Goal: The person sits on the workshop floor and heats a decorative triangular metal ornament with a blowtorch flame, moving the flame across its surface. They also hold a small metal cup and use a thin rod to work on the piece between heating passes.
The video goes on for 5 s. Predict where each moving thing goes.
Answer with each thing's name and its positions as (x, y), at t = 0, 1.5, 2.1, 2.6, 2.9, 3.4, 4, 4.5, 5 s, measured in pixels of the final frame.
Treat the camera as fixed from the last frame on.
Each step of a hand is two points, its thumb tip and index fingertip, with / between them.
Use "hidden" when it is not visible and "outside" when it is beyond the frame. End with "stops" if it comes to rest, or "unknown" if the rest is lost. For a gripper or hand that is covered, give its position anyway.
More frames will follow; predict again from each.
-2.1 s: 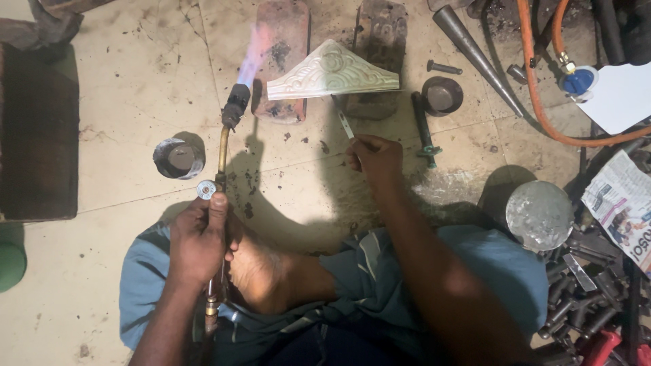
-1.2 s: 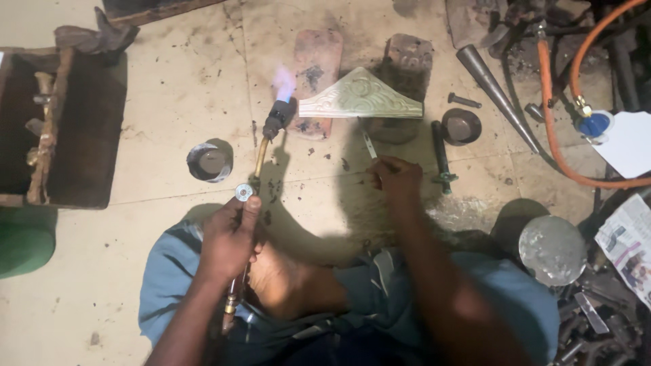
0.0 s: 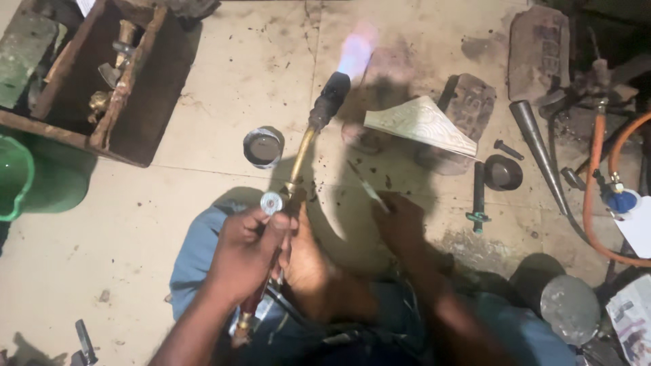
brass gas blowtorch: (289, 191) (358, 234) (306, 175) (318, 176) (322, 177) (322, 179) (326, 175) stops
small dark metal cup: (262, 147) (262, 147) (262, 147) (262, 147) (262, 147) (262, 147) (262, 147) (403, 241) (349, 243)
long metal tweezers: (370, 190) (449, 232) (452, 241) (449, 243) (451, 244) (452, 244) (473, 256) (467, 293) (413, 286)
left hand: (286, 217)/(293, 232) (340, 267)/(336, 249) (307, 206)/(297, 189) (313, 203)/(304, 181) (320, 200)/(303, 157) (317, 190)/(318, 168) (415, 263)/(421, 209) (408, 271)/(421, 215) (372, 289)/(361, 189)
right hand: (374, 203)/(379, 193) (464, 260)/(465, 255) (456, 263)/(459, 254) (454, 259)/(456, 252) (455, 262)/(457, 255) (455, 262)/(459, 254) (480, 282)/(474, 273) (470, 307)/(477, 293) (416, 299)/(426, 275)

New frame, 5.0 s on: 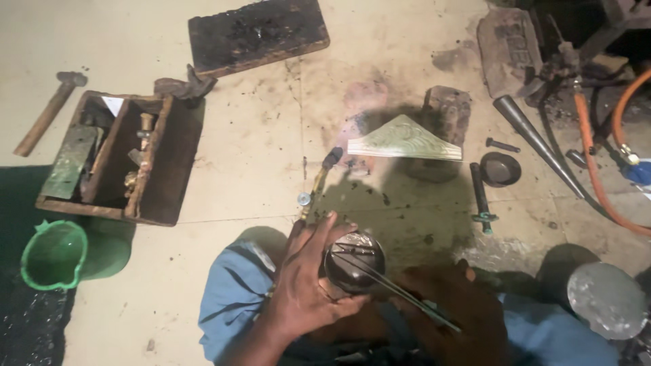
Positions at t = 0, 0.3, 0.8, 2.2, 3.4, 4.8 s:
small dark metal cup: (355, 262) (351, 265) (352, 270) (349, 274) (345, 276) (344, 277)
long metal tweezers: (399, 291) (409, 296) (412, 298) (417, 309) (411, 320) (415, 311)
left hand: (362, 299)/(329, 209) (363, 301)/(322, 215) (361, 304)/(327, 219) (359, 308)/(323, 224) (358, 309)/(317, 228) (351, 310)/(315, 231)
right hand: (405, 303)/(407, 278) (416, 312)/(415, 293) (417, 312)/(418, 298) (422, 324)/(422, 298) (413, 323)/(413, 312) (410, 319)/(409, 295)

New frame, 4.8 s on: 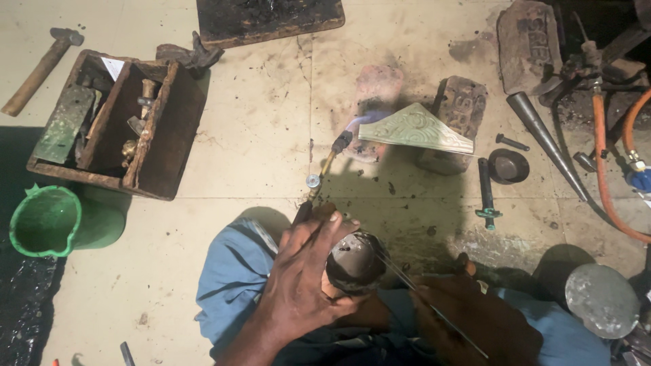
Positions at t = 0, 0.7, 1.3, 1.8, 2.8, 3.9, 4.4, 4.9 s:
long metal tweezers: (424, 300) (422, 305) (423, 304) (417, 309) (418, 308) (405, 317) (409, 309) (421, 308)
right hand: (418, 307)/(419, 283) (413, 309)/(416, 290) (413, 308)/(419, 291) (417, 329)/(417, 301) (434, 337)/(423, 300) (415, 343)/(414, 316) (415, 327)/(418, 312) (437, 339)/(421, 302)

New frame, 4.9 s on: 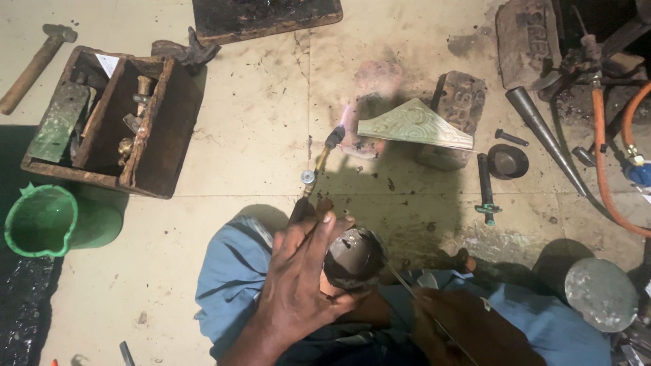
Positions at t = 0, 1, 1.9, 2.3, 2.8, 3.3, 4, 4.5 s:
brass gas blowtorch: (313, 180) (313, 180) (313, 180) (313, 180) (313, 180) (313, 180) (307, 182) (376, 218)
small dark metal cup: (354, 257) (360, 266) (381, 284) (381, 283) (382, 283) (400, 237) (388, 235) hidden
long metal tweezers: (421, 304) (514, 231) (448, 151) (446, 152) (462, 145) (444, 223) (424, 237) (448, 240)
left hand: (356, 292)/(325, 213) (371, 297)/(336, 225) (385, 315)/(362, 243) (386, 316)/(360, 241) (385, 314)/(365, 241) (401, 247)/(404, 207) (303, 216)/(297, 206) (362, 271)/(365, 263)
right hand: (438, 335)/(421, 298) (535, 244)/(535, 239) (439, 153)/(435, 143) (433, 154)/(432, 144) (463, 149)/(464, 139) (461, 233)/(457, 225) (435, 242)/(433, 228) (365, 239)/(387, 204)

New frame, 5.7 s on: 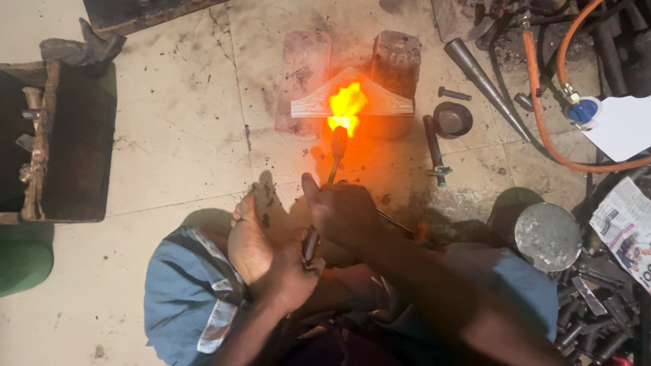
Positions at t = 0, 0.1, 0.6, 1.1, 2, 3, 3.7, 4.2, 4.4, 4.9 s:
brass gas blowtorch: (322, 203) (322, 204) (322, 207) (322, 212) (320, 212) (277, 213) (315, 211) (320, 212) (320, 209) (318, 206)
thin metal rod with loop end: hidden hidden hidden hidden hidden hidden hidden hidden (454, 191) (429, 186)
left hand: (317, 259)/(315, 243) (318, 260)/(314, 244) (314, 268)/(308, 258) (315, 268)/(309, 254) (313, 268)/(311, 246) (291, 228)/(286, 208) (308, 267)/(308, 248) (313, 270)/(313, 249) (314, 269)/(316, 249) (316, 266)/(318, 248)
right hand: (316, 204)/(313, 184) (315, 207)/(310, 174) (316, 238)/(307, 213) (321, 243)/(330, 209) (317, 227)/(320, 202) (591, 268)/(593, 270) (537, 259)/(554, 256) (590, 277)/(595, 266) (466, 219)/(460, 199) (424, 193)/(423, 182)

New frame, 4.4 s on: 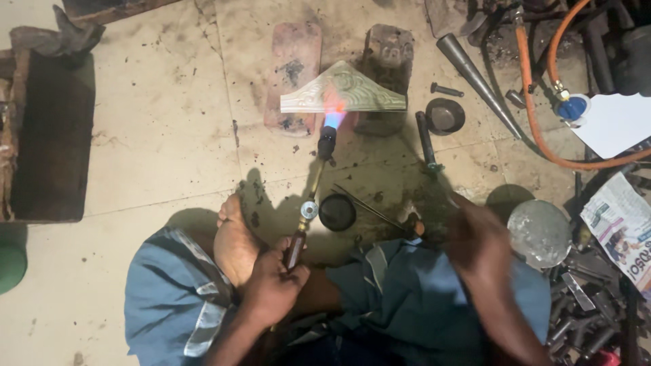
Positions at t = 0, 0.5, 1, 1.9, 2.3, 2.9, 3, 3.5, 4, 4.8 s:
thin metal rod with loop end: (448, 190) (422, 184) (413, 183) (412, 184) (413, 184) (409, 181) (409, 181) (412, 183) (412, 183) (418, 186)
right hand: (459, 218)/(454, 198) (417, 192)/(416, 181) (416, 192)/(412, 181) (414, 192)/(410, 180) (413, 191)/(410, 179) (415, 190)/(410, 178) (415, 190)/(411, 178) (415, 191)/(412, 178) (416, 191)/(412, 178) (419, 192)/(417, 182)

